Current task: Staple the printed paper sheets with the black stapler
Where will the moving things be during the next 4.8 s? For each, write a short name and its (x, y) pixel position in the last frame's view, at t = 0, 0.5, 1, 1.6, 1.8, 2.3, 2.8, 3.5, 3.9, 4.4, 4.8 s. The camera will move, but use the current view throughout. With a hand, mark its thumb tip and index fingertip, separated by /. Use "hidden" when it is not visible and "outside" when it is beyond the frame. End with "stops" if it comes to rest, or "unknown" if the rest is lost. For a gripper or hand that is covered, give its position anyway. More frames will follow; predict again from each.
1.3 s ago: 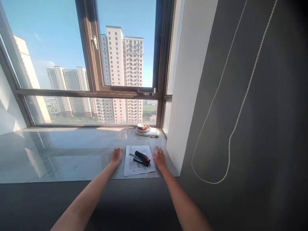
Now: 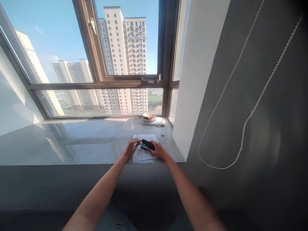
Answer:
black stapler: (148, 145) (148, 145) (148, 145) (156, 139) (162, 140) (158, 144) (158, 144) (156, 144) (160, 140) (151, 146) (161, 144)
printed paper sheets: (145, 149) (145, 149) (145, 149) (145, 147) (144, 147) (141, 146) (142, 148) (142, 148) (144, 149) (148, 153) (158, 149)
left hand: (140, 143)/(143, 141) (140, 144)/(143, 141) (138, 145)/(139, 139) (135, 145)/(133, 140) (131, 145)/(134, 142) (129, 141)/(130, 138) (131, 142)/(132, 140) stops
right hand: (149, 150)/(147, 144) (149, 150)/(148, 144) (149, 149)/(148, 143) (157, 142)/(157, 137) (163, 142)/(163, 137) (164, 145)/(160, 140) (162, 144)/(158, 141) (151, 147)/(149, 144) (162, 142)/(161, 136) (152, 148)/(152, 142) (166, 134)/(164, 134)

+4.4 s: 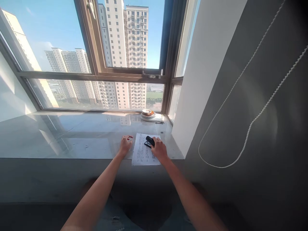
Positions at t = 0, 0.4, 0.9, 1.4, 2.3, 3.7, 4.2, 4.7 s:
black stapler: (150, 142) (160, 141) (145, 140) (130, 143) (146, 142) (136, 139) (146, 139) (144, 138)
printed paper sheets: (146, 150) (156, 146) (141, 146) (125, 149) (142, 149) stops
left hand: (132, 141)/(133, 138) (130, 141)/(132, 138) (108, 141)/(110, 139) (106, 140)/(109, 139) (137, 136)/(139, 138) (127, 133)/(133, 134) (133, 134)/(135, 134) (142, 141)/(143, 145)
right hand: (151, 145)/(151, 139) (165, 131)/(164, 131) (144, 135)/(142, 133) (130, 137)/(129, 132) (149, 144)/(146, 137) (141, 142)/(135, 139) (145, 140)/(147, 138) (142, 142)/(139, 142)

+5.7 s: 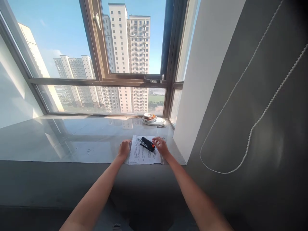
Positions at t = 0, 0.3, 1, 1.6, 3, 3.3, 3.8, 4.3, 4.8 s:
black stapler: (148, 144) (148, 143) (146, 147) (146, 147) (152, 150) (165, 149) (159, 140) (156, 143) (156, 142)
printed paper sheets: (145, 151) (145, 151) (145, 151) (145, 151) (148, 158) (162, 157) (157, 148) (155, 149) (153, 149)
left hand: (128, 144)/(132, 141) (128, 142)/(131, 141) (138, 145)/(139, 144) (138, 146)/(138, 146) (119, 147)/(120, 143) (117, 148)/(117, 146) stops
right hand: (153, 141)/(153, 140) (148, 148)/(148, 141) (147, 153)/(145, 144) (147, 154)/(145, 145) (152, 154)/(152, 146) (166, 151)/(166, 145) (166, 136)/(163, 135) (165, 141)/(162, 142) (152, 135)/(152, 132)

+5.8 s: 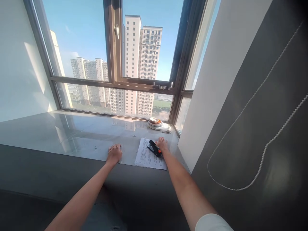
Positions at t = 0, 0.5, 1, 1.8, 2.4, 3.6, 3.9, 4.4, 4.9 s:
black stapler: (154, 148) (154, 147) (162, 149) (168, 152) (162, 153) stops
left hand: (119, 149)/(122, 146) (127, 149)/(130, 146) (149, 154)/(147, 148) (144, 152)/(146, 147) (143, 153)/(146, 151) stops
right hand: (157, 142)/(158, 139) (153, 150)/(154, 146) (165, 151)/(164, 145) (170, 153)/(167, 147) (162, 155)/(159, 147) (168, 154)/(160, 146) (169, 154)/(159, 146) stops

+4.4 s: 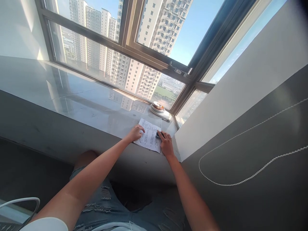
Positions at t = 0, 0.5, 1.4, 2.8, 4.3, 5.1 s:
black stapler: (160, 135) (160, 136) (161, 132) (148, 131) (143, 131) (147, 132)
left hand: (142, 133)/(145, 133) (142, 133)/(144, 133) (141, 132)/(143, 133) (136, 122)/(138, 121) (138, 124)/(139, 125) (147, 133)/(146, 135)
right hand: (164, 140)/(158, 130) (163, 140)/(156, 131) (163, 133)/(165, 127) (149, 134)/(149, 128) (149, 136)/(145, 128) (144, 136)/(141, 132)

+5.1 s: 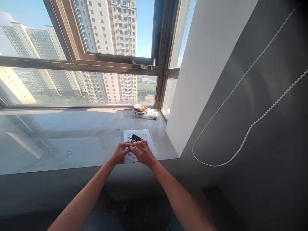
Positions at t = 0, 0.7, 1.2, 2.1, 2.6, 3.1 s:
left hand: (135, 147)/(136, 149) (126, 140)/(119, 148) (120, 135)/(121, 139) (118, 148)/(121, 146) (122, 147)/(125, 143) (124, 146)/(126, 141)
right hand: (134, 151)/(129, 148) (156, 131)/(155, 131) (159, 140)/(157, 138) (159, 141)/(155, 140) (143, 152)/(138, 145) (146, 150)/(142, 143)

